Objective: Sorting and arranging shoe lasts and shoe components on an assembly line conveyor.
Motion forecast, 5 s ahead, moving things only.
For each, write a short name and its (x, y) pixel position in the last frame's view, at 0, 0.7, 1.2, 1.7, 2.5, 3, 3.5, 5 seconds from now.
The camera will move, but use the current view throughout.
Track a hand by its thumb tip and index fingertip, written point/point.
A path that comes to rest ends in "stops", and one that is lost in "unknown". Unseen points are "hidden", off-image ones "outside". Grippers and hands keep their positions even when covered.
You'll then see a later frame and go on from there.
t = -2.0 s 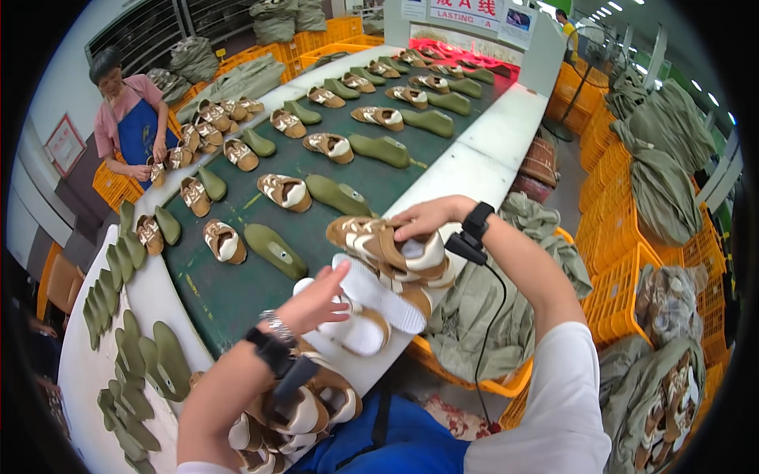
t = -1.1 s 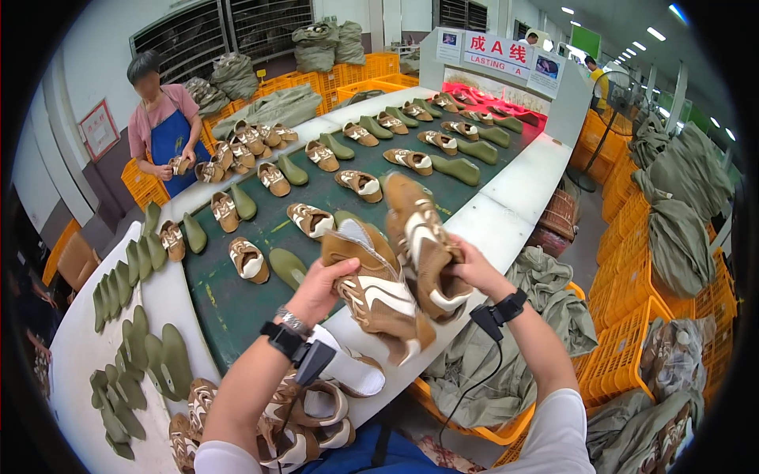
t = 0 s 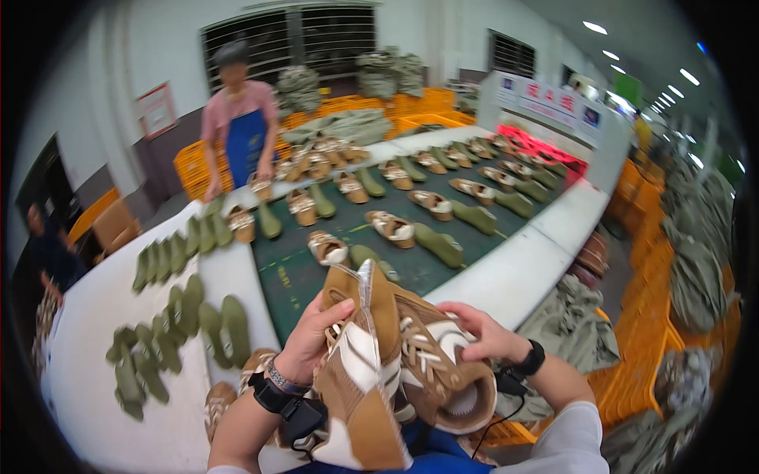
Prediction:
bunch of brown and white shoe uppers: (441, 361) (475, 296) (505, 284) (535, 267) (537, 261) stops
brown shoe uppers with white soles: (359, 367) (467, 319) (468, 315) (506, 281) stops
green shoe last: (235, 331) (235, 331) (235, 331) (235, 331) (235, 331) (235, 331) (250, 313) (320, 284)
left hand: (356, 302)/(359, 283) (463, 295)/(432, 287) (471, 317)/(444, 299) (520, 316)/(499, 299) (195, 353)/(195, 335) (219, 353)/(207, 331) (218, 338)/(210, 326) (264, 408)/(257, 381)
right hand: (463, 355)/(436, 305) (506, 290)/(504, 278) (528, 287)/(530, 270) (551, 264)/(556, 261) (493, 403)/(457, 402) (245, 343)/(227, 347) (252, 325)/(248, 324) (437, 348)/(440, 343)

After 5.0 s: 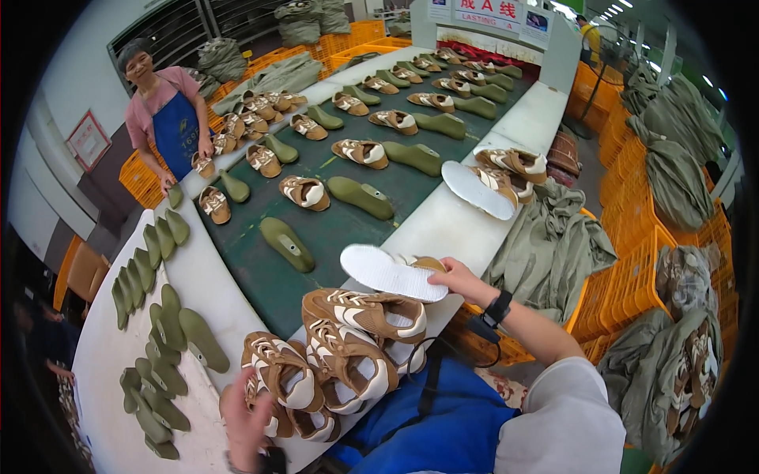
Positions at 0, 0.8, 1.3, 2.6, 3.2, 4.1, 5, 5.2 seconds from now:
green shoe last: (204, 340) (204, 340) (204, 340) (204, 333) (261, 288) (260, 284) (274, 276) (265, 281)
brown and white shoe upper: (364, 314) (321, 348) (240, 253) (263, 226) stops
left hand: (267, 403)/(251, 377) (249, 367)/(250, 347) (245, 428)/(244, 420) (257, 454)/(236, 458) (251, 453)/(229, 456) (232, 464)/(222, 454) (278, 302)/(264, 281) (272, 305)/(258, 283)
right hand: (425, 281)/(426, 274) (409, 371)/(391, 371) (263, 259)/(256, 246) (217, 349)/(212, 346) (271, 310)/(272, 309) (434, 173)/(418, 170) (451, 271)/(452, 260) (447, 270)/(448, 259)

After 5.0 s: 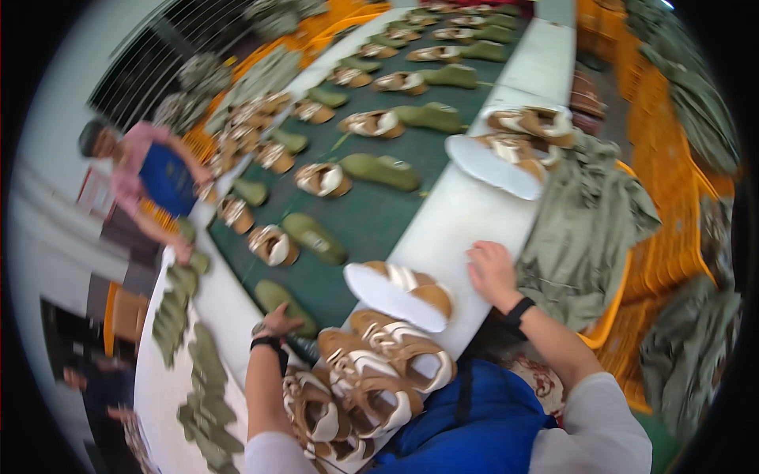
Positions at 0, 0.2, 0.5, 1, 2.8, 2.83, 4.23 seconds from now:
green shoe last: (285, 308) (278, 314) (276, 321) (277, 313) stops
brown and white shoe upper: (398, 295) (398, 295) (398, 295) (398, 295) (294, 398) (293, 399) (256, 346)
left hand: (301, 324)/(284, 303) (294, 330)/(278, 308) (292, 332)/(275, 312) (263, 363)/(247, 332) (362, 445)/(323, 433) (365, 446)/(331, 435) (279, 371)/(267, 367)
right hand: (473, 267)/(472, 255) (469, 266)/(468, 254) (470, 266)/(469, 253) (470, 265)/(468, 252) (331, 400)/(318, 390) (328, 403)/(316, 393) (479, 260)/(477, 242)

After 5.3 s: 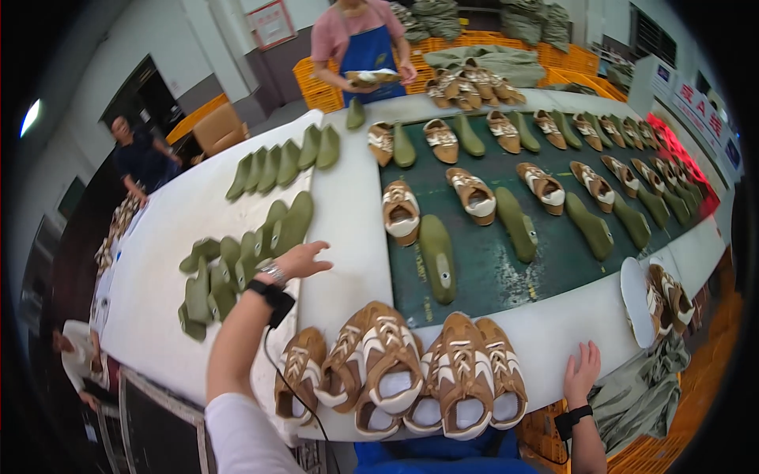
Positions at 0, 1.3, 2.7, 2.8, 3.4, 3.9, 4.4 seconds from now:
green shoe last: (294, 223) (296, 226) (361, 256) stops
green shoe last: (248, 261) (248, 261) (285, 272) (288, 272) (296, 270) stops
green shoe last: (230, 263) (230, 263) (230, 263) (271, 254) stops
green shoe last: (198, 292) (198, 292) (198, 292) (198, 292) (198, 292) (226, 285) (237, 286)
left hand: (329, 267)/(325, 247) (289, 238)/(273, 240) (278, 271)/(266, 266) (277, 270)/(262, 261) (238, 286)/(238, 283) (224, 299)/(218, 292) (200, 319)/(192, 315)

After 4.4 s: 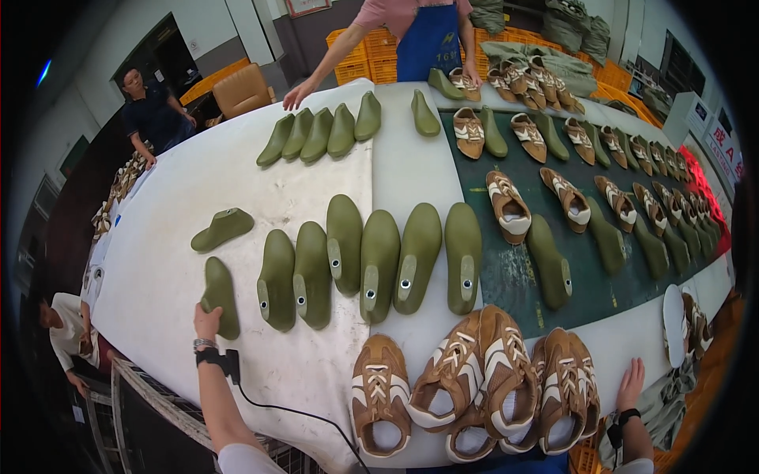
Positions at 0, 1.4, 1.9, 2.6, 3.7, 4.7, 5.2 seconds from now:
green shoe last: (219, 296) (255, 287) stops
green shoe last: (222, 230) (218, 315) (253, 344) (251, 333) stops
brown and white shoe upper: (508, 371) (508, 371) (508, 371) (514, 355) (592, 381) (599, 359) (599, 359)
brown and white shoe upper: (562, 389) (562, 389) (562, 389) (562, 389) hidden (552, 399) (650, 344)
left hand: (219, 309)/(208, 302) (217, 326)/(223, 321) (289, 376)/(300, 357) (496, 425)/(498, 413) (547, 419)/(552, 403) (526, 406)/(526, 397) (516, 428)/(522, 408)
right hand: (630, 374)/(636, 362) (624, 380)/(632, 365) (605, 375)/(614, 361) (613, 376)/(621, 363) (619, 389)/(628, 375) (559, 402)/(568, 380) (660, 355)/(669, 337)

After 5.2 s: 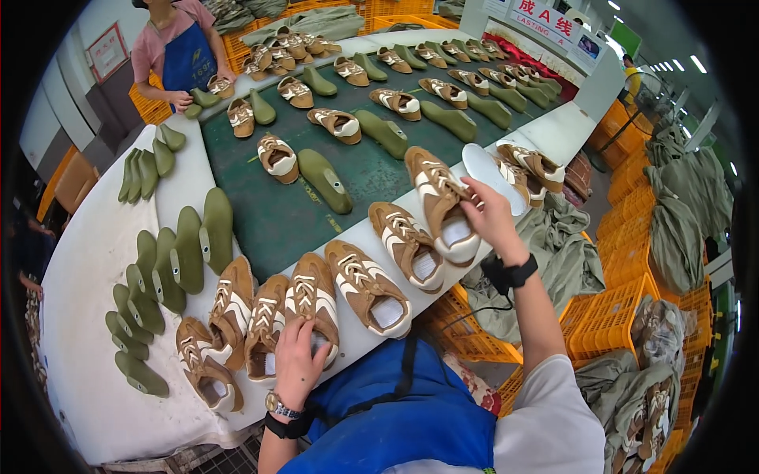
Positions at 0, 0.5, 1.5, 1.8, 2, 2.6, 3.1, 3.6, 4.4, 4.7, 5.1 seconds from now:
green shoe last: (217, 230) (217, 230) (217, 230) (217, 230) (217, 230) (217, 230) (217, 230) (217, 230) (221, 225) (257, 212) (263, 210)
brown and white shoe upper: (442, 204) (427, 233) stops
brown and white shoe upper: (267, 326) (267, 326) (267, 336) (280, 340) (268, 338) (269, 324) (283, 316) stops
brown and white shoe upper: (231, 310) (231, 310) (231, 308) (223, 343) (179, 350) (240, 351) stops
brown and white shoe upper: (208, 363) (208, 363) (208, 363) (208, 363) (210, 362) (217, 361) (232, 365) stops
left hand: (326, 345)/(313, 324) (344, 358)/(330, 333) (250, 357)/(235, 344) (255, 378)/(245, 379) (228, 383)/(215, 381) (231, 372)/(205, 364) (198, 390)/(180, 388) (187, 389)/(171, 391) (180, 397)/(168, 399) stops
right hand: (464, 208)/(463, 186) (442, 234)/(437, 218) (302, 389)/(277, 371) (303, 390)/(297, 382) (296, 382)/(288, 376) (301, 366)/(289, 360) (302, 368)/(288, 354) (314, 370)/(291, 355) (218, 245)/(219, 237) (264, 230)/(260, 224) (273, 231)/(267, 225)

